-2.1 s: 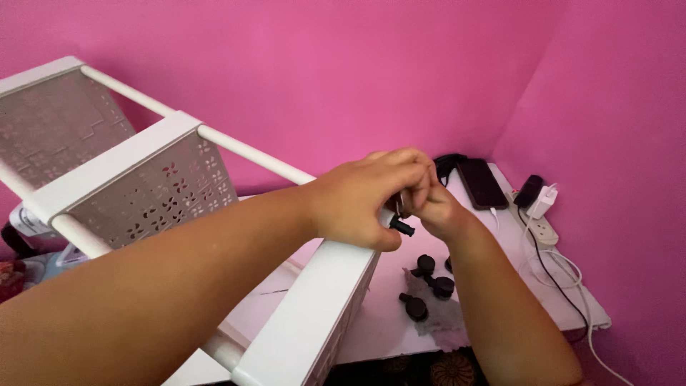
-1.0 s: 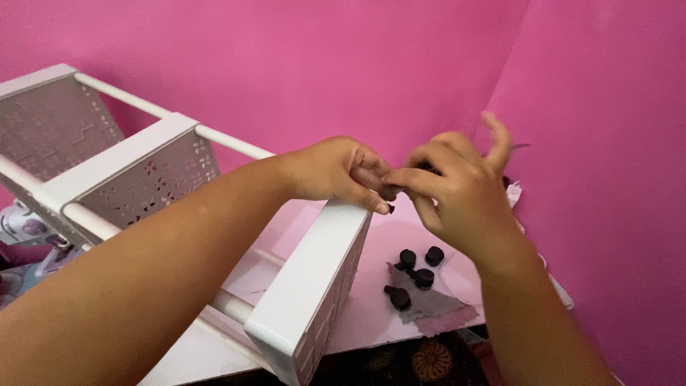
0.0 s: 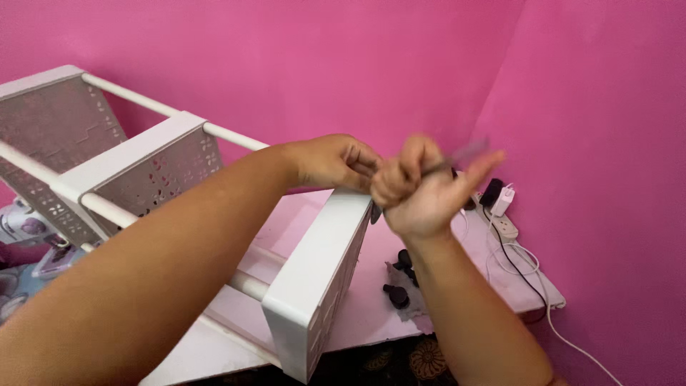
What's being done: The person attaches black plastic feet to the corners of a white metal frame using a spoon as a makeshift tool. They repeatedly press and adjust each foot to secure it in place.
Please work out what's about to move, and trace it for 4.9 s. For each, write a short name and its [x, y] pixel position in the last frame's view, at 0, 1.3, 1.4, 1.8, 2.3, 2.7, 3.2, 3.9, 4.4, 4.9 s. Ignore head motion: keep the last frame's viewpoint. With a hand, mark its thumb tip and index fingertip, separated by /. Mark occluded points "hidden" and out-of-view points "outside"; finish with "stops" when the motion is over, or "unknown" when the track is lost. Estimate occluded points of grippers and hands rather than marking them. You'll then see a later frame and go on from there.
metal spoon: [429, 172] [421, 262] [422, 263] [407, 272] [417, 265] [413, 268] [385, 246] [363, 234] stops
left hand: [376, 193]/[392, 189] [375, 196]/[393, 194] [374, 204]/[394, 196] [373, 208]/[382, 203] [374, 206]/[381, 205] [372, 199]/[395, 189] [370, 196]/[393, 198] [374, 190]/[394, 199] stops
right hand: [501, 151]/[426, 179] [407, 254]/[397, 251] [408, 250]/[395, 246] [391, 256]/[376, 247] [409, 237]/[393, 222] [398, 240]/[384, 224] [382, 244]/[375, 217] [360, 240]/[368, 212] stops

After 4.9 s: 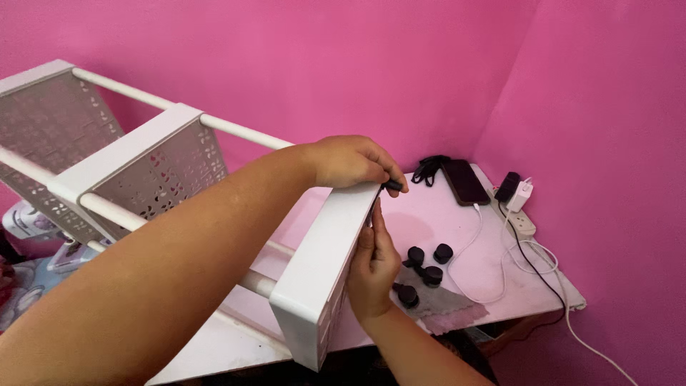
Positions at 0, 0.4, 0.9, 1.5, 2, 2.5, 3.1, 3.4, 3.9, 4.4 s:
metal spoon: [370, 223] [395, 236] [419, 244] [382, 260] [368, 233] [363, 243] [370, 221] [377, 205] [375, 221] [364, 235]
right hand: [366, 229]/[377, 200] [394, 239]/[393, 212] [411, 210]/[384, 203] [382, 211]/[375, 214] [372, 214]/[376, 216] [380, 212]/[371, 217] [377, 208]/[373, 215] [380, 211]/[382, 208] [376, 209]/[377, 211] [385, 211]/[368, 226]

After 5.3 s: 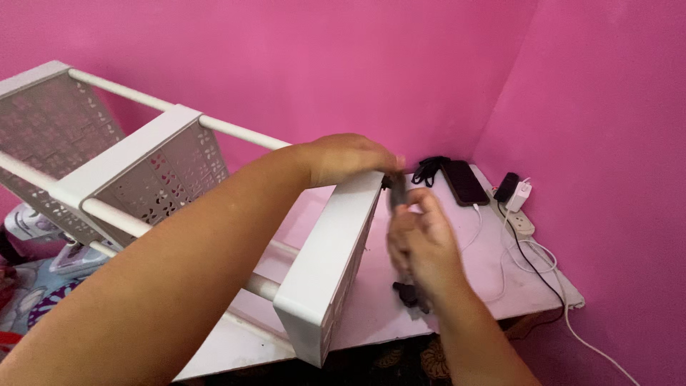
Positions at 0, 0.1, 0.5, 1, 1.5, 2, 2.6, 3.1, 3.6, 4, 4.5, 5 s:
metal spoon: [406, 236] [429, 224] [414, 189] [393, 169] [390, 178] [391, 180] [390, 182] [385, 179] [383, 169] stops
left hand: [393, 164]/[399, 179] [388, 151]/[402, 170] [375, 155]/[389, 163] [371, 158]/[372, 170] [397, 165]/[357, 182] [395, 174]/[351, 180] [399, 173]/[353, 180] [390, 175]/[350, 183] [388, 184]/[351, 181] [390, 185]/[351, 182] stops
right hand: [392, 217]/[398, 213] [430, 193]/[421, 189] [409, 160]/[405, 156] [408, 150]/[388, 161] [387, 150]/[387, 165] [385, 151]/[389, 169] [404, 139]/[384, 171] [395, 143]/[385, 168] [389, 145]/[387, 174] stops

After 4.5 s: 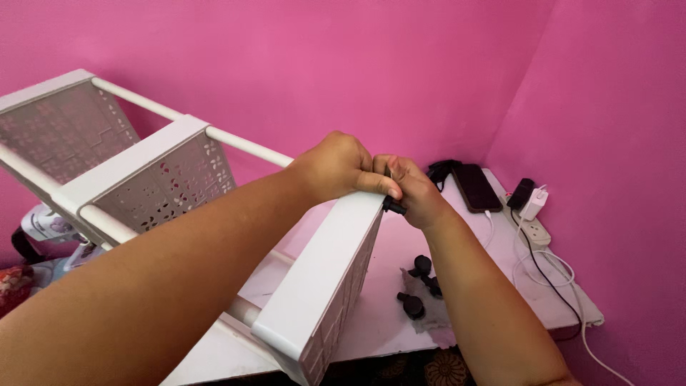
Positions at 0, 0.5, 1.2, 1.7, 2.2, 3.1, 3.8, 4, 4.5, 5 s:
metal spoon: [389, 177] [390, 176] [394, 183] [396, 230] [394, 218] [392, 215] [390, 190] [380, 189] [385, 190] hidden
left hand: [396, 197]/[357, 193] [397, 198]/[359, 193] [400, 197]/[355, 190] [395, 188]/[362, 193] [400, 185]/[369, 196] [398, 181]/[374, 193] [384, 183]/[373, 185] [378, 203]/[362, 197] [378, 194]/[348, 199] [386, 196]/[353, 196]
right hand: [397, 154]/[392, 187] [398, 153]/[392, 187] [407, 156]/[394, 190] [399, 174]/[384, 185] [404, 181]/[384, 207] [410, 183]/[386, 197] [393, 162]/[390, 188] [371, 169]/[385, 188] [370, 171]/[382, 187] [375, 169]/[383, 193]

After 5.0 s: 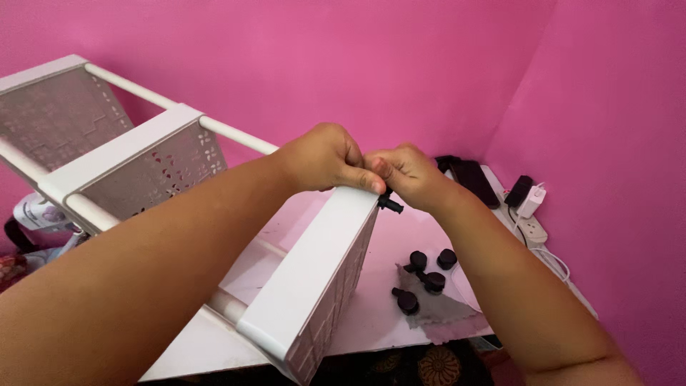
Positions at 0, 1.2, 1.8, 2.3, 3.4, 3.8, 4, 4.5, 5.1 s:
metal spoon: hidden hidden hidden [432, 189] [584, 192] [475, 221] [436, 245] [459, 270] [481, 293]
black plastic caster stem: [390, 204] [390, 204] [390, 204] [394, 198] [549, 178] [426, 211] [404, 238] [438, 261] [468, 283]
left hand: [383, 189]/[350, 189] [390, 191]/[351, 186] [392, 186]/[348, 184] [381, 199]/[379, 198] [375, 197]/[385, 188] [370, 200]/[378, 198] [367, 201]/[384, 188] [461, 343]/[477, 322] [417, 309]/[405, 281]
right hand: [372, 162]/[380, 186] [387, 155]/[361, 186] [399, 146]/[381, 179] [406, 192]/[399, 206] [568, 186]/[565, 209] [434, 216]/[427, 229] [411, 240]/[408, 249] [451, 269]/[454, 257] [458, 281]/[466, 281]

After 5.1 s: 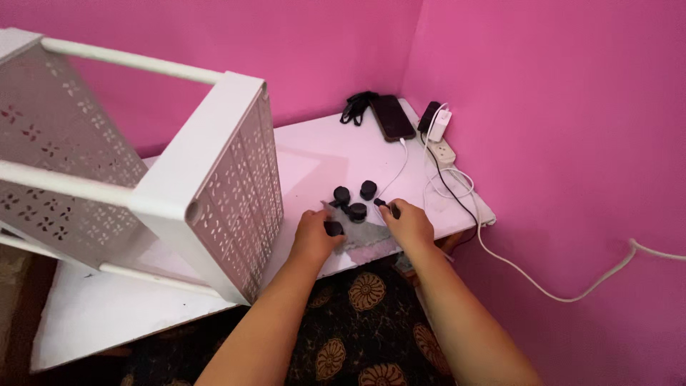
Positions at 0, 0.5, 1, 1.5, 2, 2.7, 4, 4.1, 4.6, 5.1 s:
metal spoon: [398, 214] [394, 225] [384, 227] [420, 207] [423, 213] stops
black plastic caster stem: [382, 204] [366, 201] [351, 202] [347, 199] [347, 192] [312, 192] [308, 184] [315, 185] [319, 181] [314, 199]
black caster wheel: [368, 190] [368, 190] [368, 190] [368, 190] [372, 190] [332, 166] [354, 186] [351, 189] [335, 200] [316, 215]
black caster wheel: [333, 228] [321, 224] hidden hidden hidden [315, 233] hidden hidden hidden hidden
left hand: [343, 240]/[332, 217] [329, 235]/[324, 215] [346, 205]/[341, 203] [343, 194]/[345, 184] [338, 185]/[343, 180] [315, 200]/[316, 188] [312, 197]/[297, 178] [320, 197]/[307, 177] [323, 190]/[320, 162] [325, 210]/[317, 187]
right hand: [379, 208]/[388, 209] [369, 207]/[374, 204] [351, 207]/[357, 198] [392, 197]/[400, 184] [366, 196]/[370, 182] [352, 169]/[341, 151] [378, 177]/[353, 161] [375, 181]/[351, 164] [349, 199]/[337, 177] [320, 233]/[330, 192]

